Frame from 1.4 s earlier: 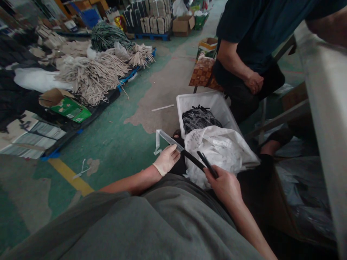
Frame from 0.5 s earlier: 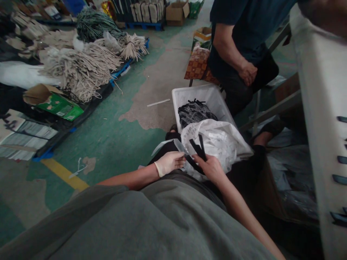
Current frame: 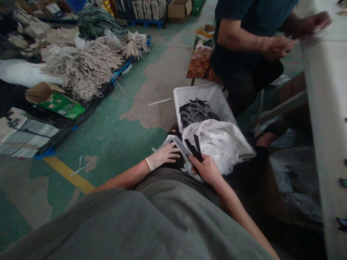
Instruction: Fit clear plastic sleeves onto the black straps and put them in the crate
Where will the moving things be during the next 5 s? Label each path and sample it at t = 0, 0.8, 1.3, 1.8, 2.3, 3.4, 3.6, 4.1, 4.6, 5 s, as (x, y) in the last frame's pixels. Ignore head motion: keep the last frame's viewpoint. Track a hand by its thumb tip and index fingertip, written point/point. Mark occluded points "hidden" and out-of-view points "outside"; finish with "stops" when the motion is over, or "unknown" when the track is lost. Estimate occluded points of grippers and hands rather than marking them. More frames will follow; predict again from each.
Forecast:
bunch of black straps: (196, 152) (196, 154) (193, 153) (189, 152) (192, 157) (185, 154) (189, 155) (190, 158) stops
clear plastic sleeve: (181, 146) (175, 141) (180, 148) (180, 148) (180, 152) (177, 148) (177, 150) (174, 148) (179, 152) (181, 152)
left hand: (174, 143)/(178, 146) (171, 138)/(178, 149) (177, 139)/(180, 143) (182, 139)/(183, 142) (175, 135)/(177, 137) (179, 141)/(182, 144) (171, 134)/(174, 136) (164, 129)/(164, 132) (181, 144)/(181, 148) (182, 143)/(183, 146)
right hand: (188, 156)/(190, 163) (190, 158)/(191, 164) (188, 156)/(190, 163) (185, 156)/(184, 162) (189, 162)/(188, 167) (182, 158)/(181, 162) (183, 160)/(183, 166) (184, 165)/(187, 173) (187, 163)/(188, 171) (188, 162)/(189, 169)

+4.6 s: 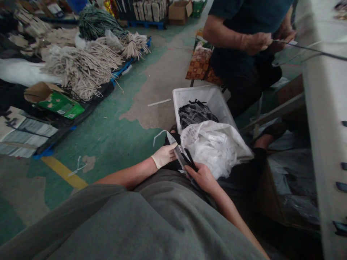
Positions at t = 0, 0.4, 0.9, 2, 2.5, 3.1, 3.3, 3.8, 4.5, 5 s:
bunch of black straps: (190, 160) (191, 159) (191, 157) (201, 157) (190, 156) (192, 155) (193, 156) (201, 154) (198, 157) (201, 151)
clear plastic sleeve: (178, 152) (180, 152) (181, 154) (178, 150) (178, 145) (183, 145) (182, 140) (186, 141) (190, 157) (190, 161)
left hand: (179, 144)/(180, 148) (180, 144)/(182, 147) (180, 144)/(182, 147) (172, 130)/(174, 134) (178, 129)/(180, 132) (183, 138)/(185, 140) (180, 136)/(182, 138) (190, 144)/(190, 146) (191, 148)/(191, 149) (193, 138)/(195, 137)
right hand: (185, 164)/(187, 172) (187, 163)/(187, 170) (186, 162)/(187, 169) (195, 162)/(193, 165) (183, 160)/(181, 162) (187, 158)/(185, 163) (188, 159)/(186, 164) (191, 155)/(190, 164) (190, 158)/(190, 166) (192, 155)/(186, 154)

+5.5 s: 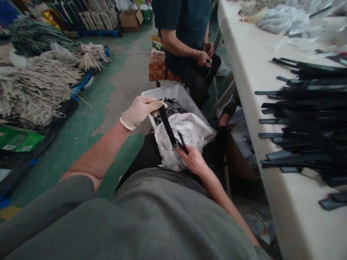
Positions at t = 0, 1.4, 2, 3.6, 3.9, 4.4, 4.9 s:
bunch of black straps: (178, 143) (199, 147) (185, 166) (187, 146) (181, 149) (204, 160) (195, 167)
clear plastic sleeve: hidden hidden hidden hidden (168, 170) (169, 133) (175, 140)
left hand: (161, 99)/(161, 102) (197, 150)/(196, 150) (183, 160)/(182, 162) unknown
right hand: (176, 147)/(176, 152) (190, 153)/(190, 161) (184, 171)/(184, 177) (182, 145)/(176, 148) (178, 149)/(172, 153) (202, 159)/(197, 166) (191, 172)/(191, 183)

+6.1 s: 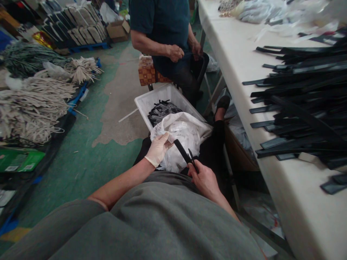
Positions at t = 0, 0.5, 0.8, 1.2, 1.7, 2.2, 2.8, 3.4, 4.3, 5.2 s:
bunch of black straps: (190, 161) (181, 151) (142, 159) (157, 164) (160, 156) (160, 153) (154, 150) (164, 153) (166, 151) (200, 156)
clear plastic sleeve: (171, 139) (166, 140) (72, 147) (117, 163) (125, 147) (127, 152) (139, 150) (139, 148) (146, 146) (155, 160)
left hand: (170, 132)/(168, 136) (169, 138)/(169, 139) (102, 151)/(99, 150) (131, 153)/(133, 155) (139, 149)/(141, 150) (140, 151)/(143, 152) (141, 149)/(146, 149) (143, 147)/(148, 146) (154, 148)/(159, 148) (121, 136)/(127, 131)
right hand: (189, 165)/(190, 173) (175, 155)/(175, 164) (146, 163)/(149, 170) (150, 167)/(158, 176) (157, 161)/(163, 169) (159, 157)/(165, 165) (152, 156)/(157, 163) (161, 157)/(167, 165) (164, 156)/(169, 163) (190, 161)/(190, 166)

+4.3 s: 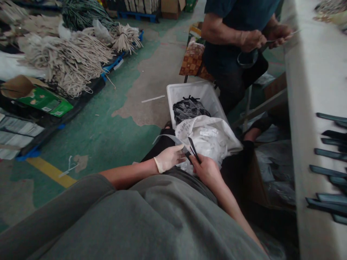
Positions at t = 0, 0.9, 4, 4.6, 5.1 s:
bunch of black straps: (194, 152) (233, 175) (245, 196) (223, 172) (216, 162)
clear plastic sleeve: (175, 139) (180, 156) hidden hidden hidden
left hand: (182, 144)/(187, 147) (151, 120)/(158, 117) (210, 148)/(213, 143) (225, 148)/(232, 150) (229, 174)/(226, 185)
right hand: (191, 157)/(192, 165) (227, 177)/(220, 180) (244, 194)/(238, 197) (223, 185)/(220, 194) (240, 164)/(225, 162)

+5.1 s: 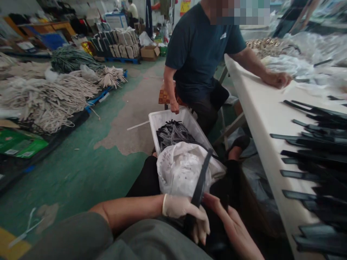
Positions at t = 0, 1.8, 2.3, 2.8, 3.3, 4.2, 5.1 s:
bunch of black straps: (196, 199) (209, 150) (209, 150) (209, 150) (209, 150) hidden hidden
right hand: (217, 200)/(205, 196) (178, 150)/(179, 150) (186, 144)/(187, 145) (183, 149)/(184, 151) (183, 150)/(183, 153) (188, 139)/(187, 140) unknown

